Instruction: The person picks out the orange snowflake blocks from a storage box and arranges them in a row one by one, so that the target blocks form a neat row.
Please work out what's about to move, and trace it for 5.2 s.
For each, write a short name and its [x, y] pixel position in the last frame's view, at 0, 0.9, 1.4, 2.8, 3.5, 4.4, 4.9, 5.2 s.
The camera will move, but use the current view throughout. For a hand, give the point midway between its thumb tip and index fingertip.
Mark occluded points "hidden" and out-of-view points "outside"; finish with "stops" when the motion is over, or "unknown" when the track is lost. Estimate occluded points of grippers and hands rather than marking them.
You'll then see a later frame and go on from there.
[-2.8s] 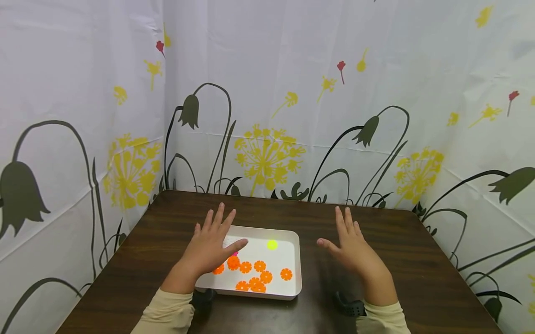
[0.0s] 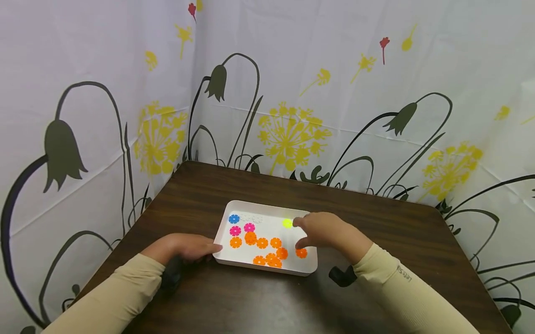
orange snowflake block: [302, 252] [299, 254] [299, 254] [313, 219] [343, 212] [355, 212] stops
right hand: [286, 237] [289, 249] [289, 249] [300, 223] [328, 213] [340, 212] stops

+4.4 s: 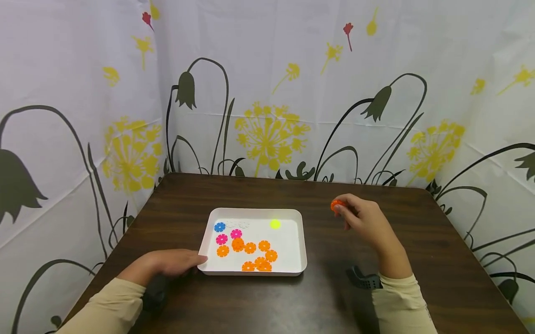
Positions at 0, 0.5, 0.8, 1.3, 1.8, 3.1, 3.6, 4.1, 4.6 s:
orange snowflake block: [337, 205] [337, 206] [337, 205] [335, 207] [338, 207] [327, 221] [322, 238] stops
right hand: [322, 207] [322, 207] [323, 207] [321, 208] [323, 208] [315, 221] [313, 238] [309, 230] [309, 233]

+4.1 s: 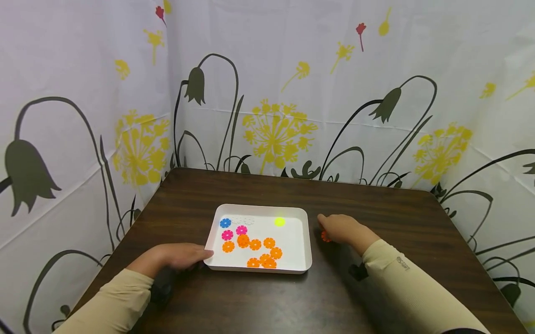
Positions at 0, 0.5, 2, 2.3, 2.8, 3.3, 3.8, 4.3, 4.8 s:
orange snowflake block: [269, 243] [269, 243] [269, 243] [269, 243] [270, 245] [275, 225] [308, 215] [330, 210] [342, 207]
right hand: [314, 229] [314, 232] [263, 234] [257, 241] [258, 243] [263, 231] [292, 217] [316, 210] [327, 207]

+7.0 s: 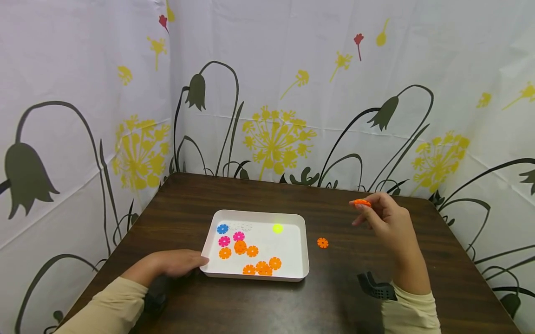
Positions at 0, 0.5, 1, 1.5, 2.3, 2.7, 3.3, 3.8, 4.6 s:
orange snowflake block: [361, 202] [365, 200] [364, 201] [353, 205] [335, 244] stops
orange snowflake block: [275, 263] [275, 263] [275, 263] [275, 263] [275, 263] [275, 263] [275, 263] [273, 264] [287, 221]
right hand: [347, 206] [347, 201] [350, 201] [339, 205] [324, 242] [320, 234] [268, 254] [262, 259] [274, 228]

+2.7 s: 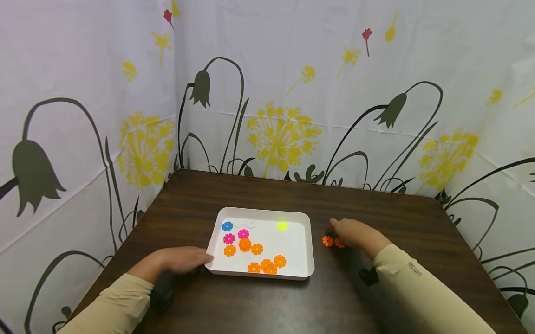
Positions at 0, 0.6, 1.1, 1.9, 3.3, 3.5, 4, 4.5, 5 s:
orange snowflake block: [280, 262] [280, 262] [277, 262] [292, 220] [346, 214] [352, 213] [361, 212] [367, 212] [372, 206]
right hand: [325, 233] [273, 252] [266, 257] [279, 226] [329, 218] [333, 216] [343, 217] [347, 215] [353, 207]

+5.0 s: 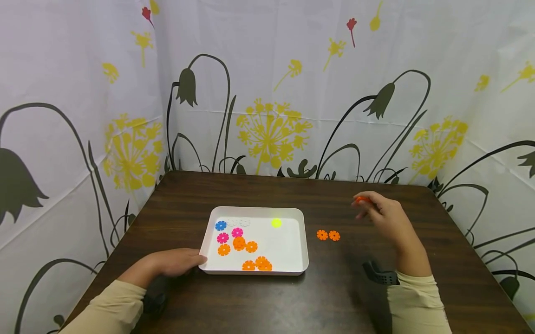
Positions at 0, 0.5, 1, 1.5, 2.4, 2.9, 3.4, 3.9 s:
orange snowflake block: [361, 199] [367, 204] [352, 231] [345, 236] [344, 236] hidden hidden hidden
right hand: [344, 201] [351, 203] [338, 228] [334, 229] [314, 212] [277, 215] [247, 227] [238, 248]

